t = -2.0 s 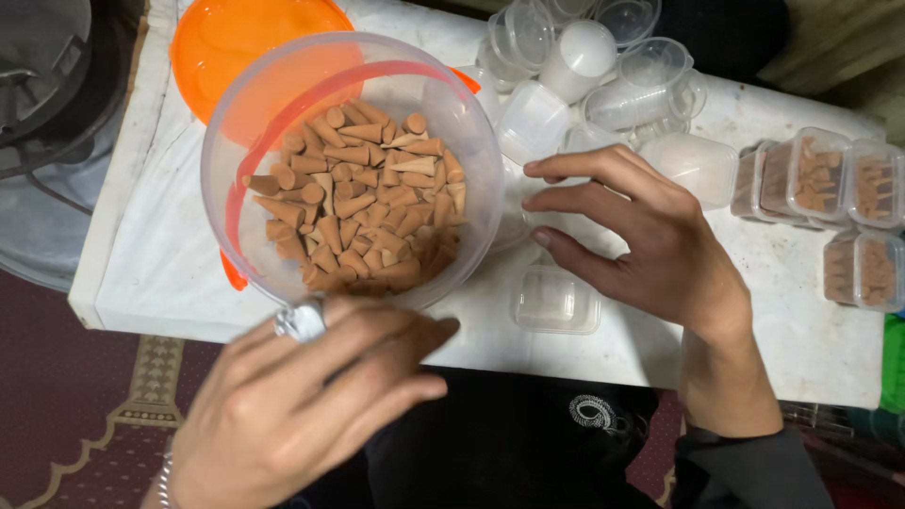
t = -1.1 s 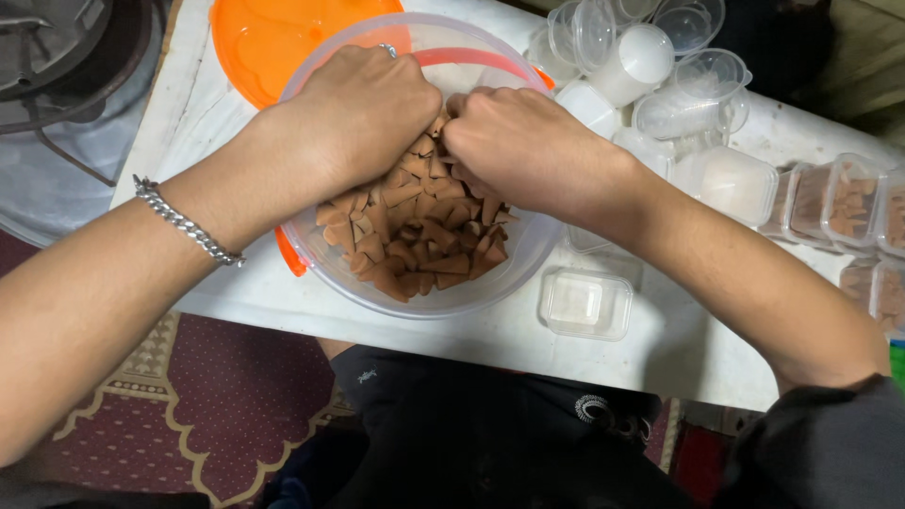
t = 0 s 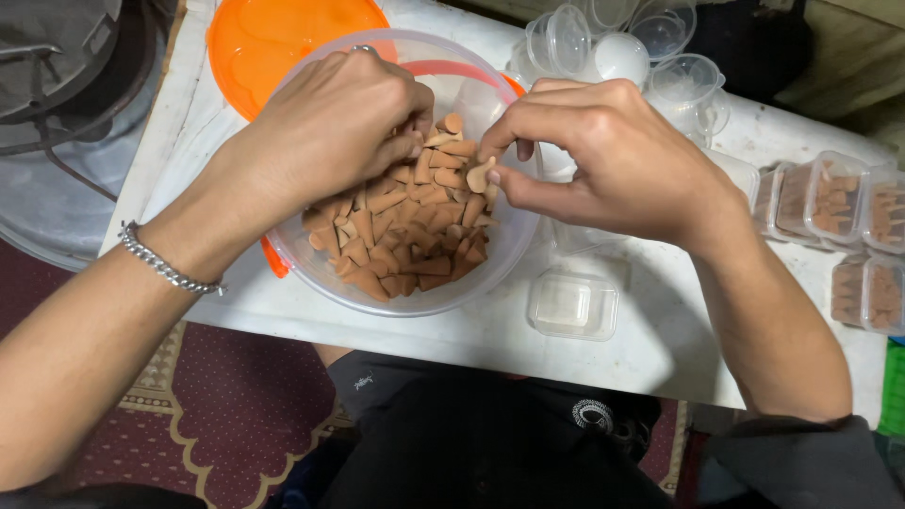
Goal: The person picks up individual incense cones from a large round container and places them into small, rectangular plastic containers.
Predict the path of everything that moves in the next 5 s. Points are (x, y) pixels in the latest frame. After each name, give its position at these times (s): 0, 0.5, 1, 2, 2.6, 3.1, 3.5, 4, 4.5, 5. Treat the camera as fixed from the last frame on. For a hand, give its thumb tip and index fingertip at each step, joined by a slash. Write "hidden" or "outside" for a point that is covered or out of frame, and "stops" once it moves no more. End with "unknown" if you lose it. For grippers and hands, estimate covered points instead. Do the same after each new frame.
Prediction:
light tan incense cone: (479, 177) (554, 205) (651, 260) (562, 284) (555, 281) (555, 282) (555, 278) (552, 276) (557, 277) (572, 281)
brown incense cone: hidden (485, 182) (656, 305) hidden hidden hidden hidden hidden hidden (548, 280)
left hand: (399, 136)/(392, 146) (489, 182)/(478, 177) (655, 328)/(649, 311) (557, 282)/(553, 280) (550, 282)/(547, 276) (553, 286)/(549, 278) (547, 283)/(553, 273) (546, 282)/(551, 277) (555, 281)/(558, 273) (580, 334)/(580, 318)
right hand: (490, 170)/(486, 160) (585, 203)/(579, 191) (691, 279)/(696, 265) (582, 289)/(580, 295) (574, 282)/(570, 287) (573, 283)/(570, 288) (575, 279)/(575, 283) (569, 280)/(570, 283) (572, 280)/(575, 281) (578, 286)/(583, 288)

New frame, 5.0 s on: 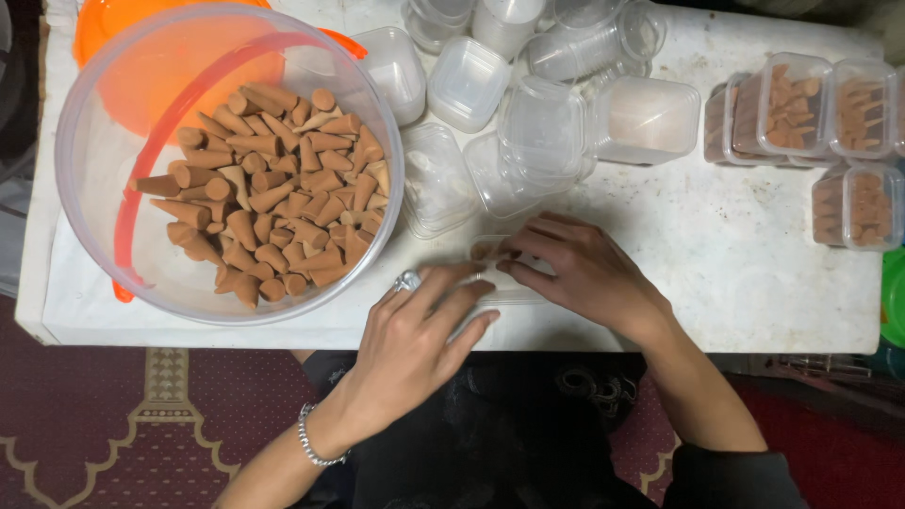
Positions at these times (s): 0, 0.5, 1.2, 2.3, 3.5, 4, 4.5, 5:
brown incense cone: hidden hidden hidden (303, 148) (543, 259) (509, 270) hidden hidden
left hand: (491, 313)/(492, 295) (271, 381)/(261, 340) (195, 213)/(216, 225) (293, 248)/(275, 254) (519, 287)/(533, 278) (481, 264)/(498, 254) (453, 280)/(506, 231) (461, 284)/(503, 240)
right hand: (496, 259)/(502, 260) (396, 225)/(400, 218) (361, 116)/(338, 132) (285, 147)/(281, 138) (560, 269)/(545, 253) (517, 271)/(513, 270) (500, 270)/(504, 272) (497, 270)/(503, 271)

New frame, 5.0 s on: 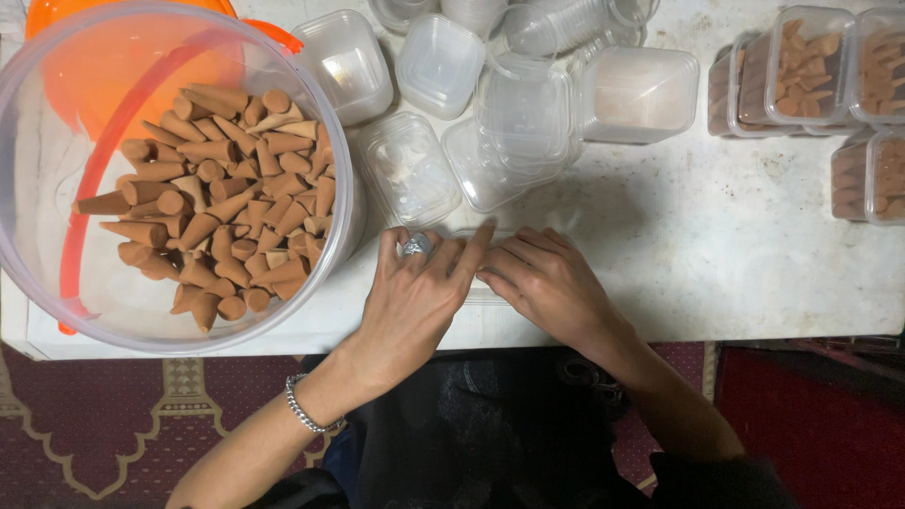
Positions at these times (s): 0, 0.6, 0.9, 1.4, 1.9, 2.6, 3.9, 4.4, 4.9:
left hand: (443, 284)/(484, 237) (454, 278)/(454, 264) (458, 269)/(455, 261) (459, 280)/(457, 265) (449, 272)/(456, 261) (444, 351)/(435, 320) (72, 167)/(29, 169) (126, 156)/(142, 178) (216, 159)/(213, 166)
right hand: (481, 267)/(488, 268) (487, 266)/(481, 269) (485, 267)/(484, 274) (486, 269)/(479, 272) (486, 270)/(480, 266) (496, 268)/(497, 249) (256, 158)/(240, 136) (285, 112)/(297, 123) (295, 95)/(266, 106)

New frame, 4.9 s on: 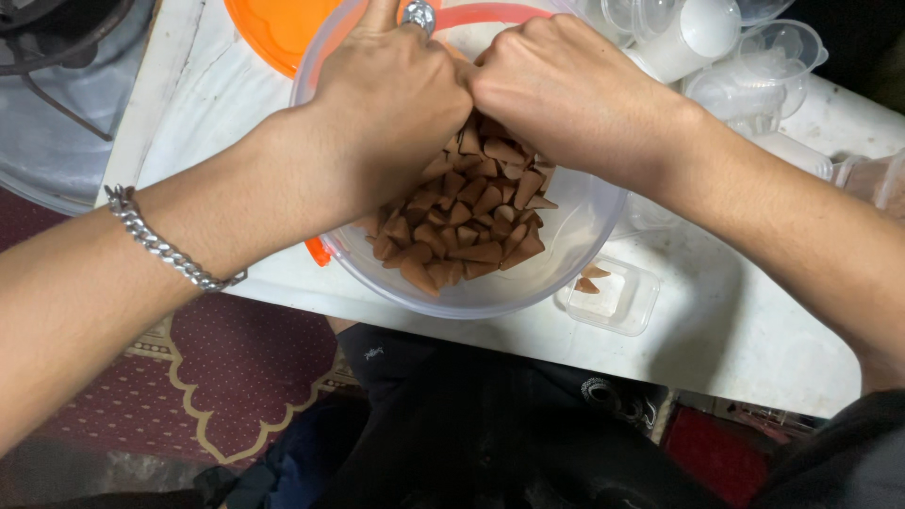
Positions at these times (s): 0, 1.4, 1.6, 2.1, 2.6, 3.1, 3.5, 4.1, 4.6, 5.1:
tan incense cone: hidden (652, 125) (689, 225) (631, 307) (582, 297) stops
brown incense cone: hidden (528, 198) (667, 354) (605, 305) (593, 301) (582, 297) (574, 294) stops
left hand: (423, 114)/(412, 118) (574, 248)/(526, 222) (717, 386)/(680, 350) (611, 315)/(612, 311) (587, 292)/(604, 278) (578, 295)/(602, 274) (571, 293)/(578, 287) (578, 304)/(571, 301) (602, 331)/(607, 318) (615, 396)/(599, 377)
right hand: (531, 80)/(497, 80) (695, 120)/(704, 131) (745, 243)/(764, 238) (664, 326)/(668, 317) (611, 308)/(605, 311) (608, 304)/(602, 309) (609, 302)/(598, 304) (610, 300)/(597, 300) (628, 294)/(624, 295) (657, 273)/(661, 263)

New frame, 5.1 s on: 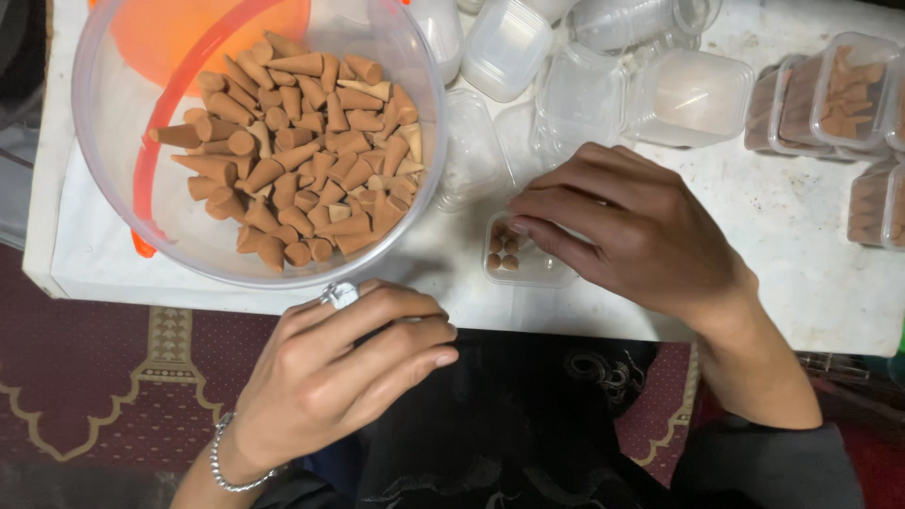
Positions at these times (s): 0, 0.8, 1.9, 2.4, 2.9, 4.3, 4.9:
brown incense cone: hidden hidden hidden hidden (268, 117) (536, 255) (539, 247)
left hand: (450, 349)/(440, 333) (255, 68)/(236, 75) (282, 66)/(274, 103) (231, 89)/(214, 103) (243, 119)/(227, 124) (536, 259)/(531, 258) (544, 249)/(544, 245)
right hand: (513, 220)/(511, 210) (347, 86)/(373, 86) (380, 93)/(393, 82) (384, 81)/(383, 87) (344, 79)/(345, 88) (559, 232)/(560, 221) (551, 232)/(557, 241)

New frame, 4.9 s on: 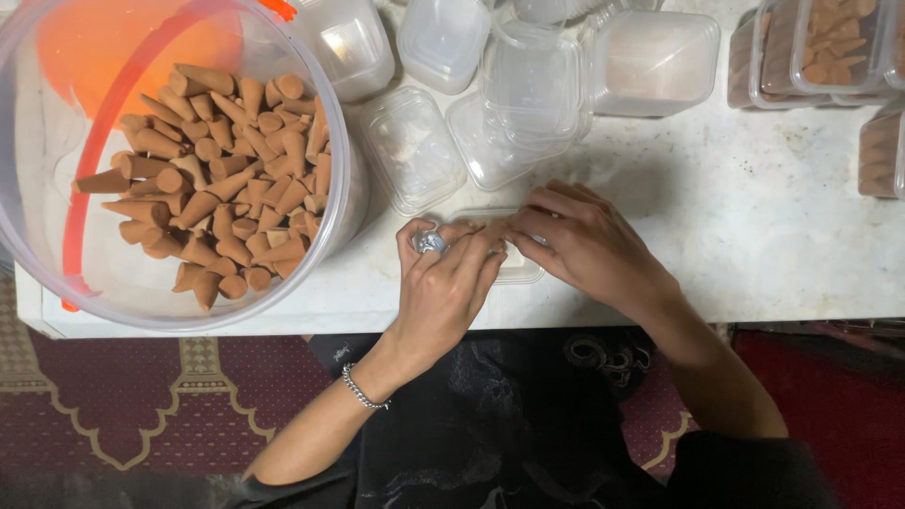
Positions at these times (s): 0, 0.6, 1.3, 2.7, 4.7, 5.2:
brown incense cone: (498, 247) (498, 246) (496, 241) (493, 240) (435, 269) (435, 269)
left hand: (503, 249)/(502, 245) (498, 245)/(500, 230) (478, 251)/(478, 242) (466, 260)/(464, 250) (85, 134)/(88, 147) (178, 116)/(183, 137)
right hand: (512, 229)/(519, 238) (510, 228)/(517, 234) (505, 240)/(517, 233) (501, 246)/(504, 246) (263, 128)/(274, 133) (249, 117)/(251, 126)

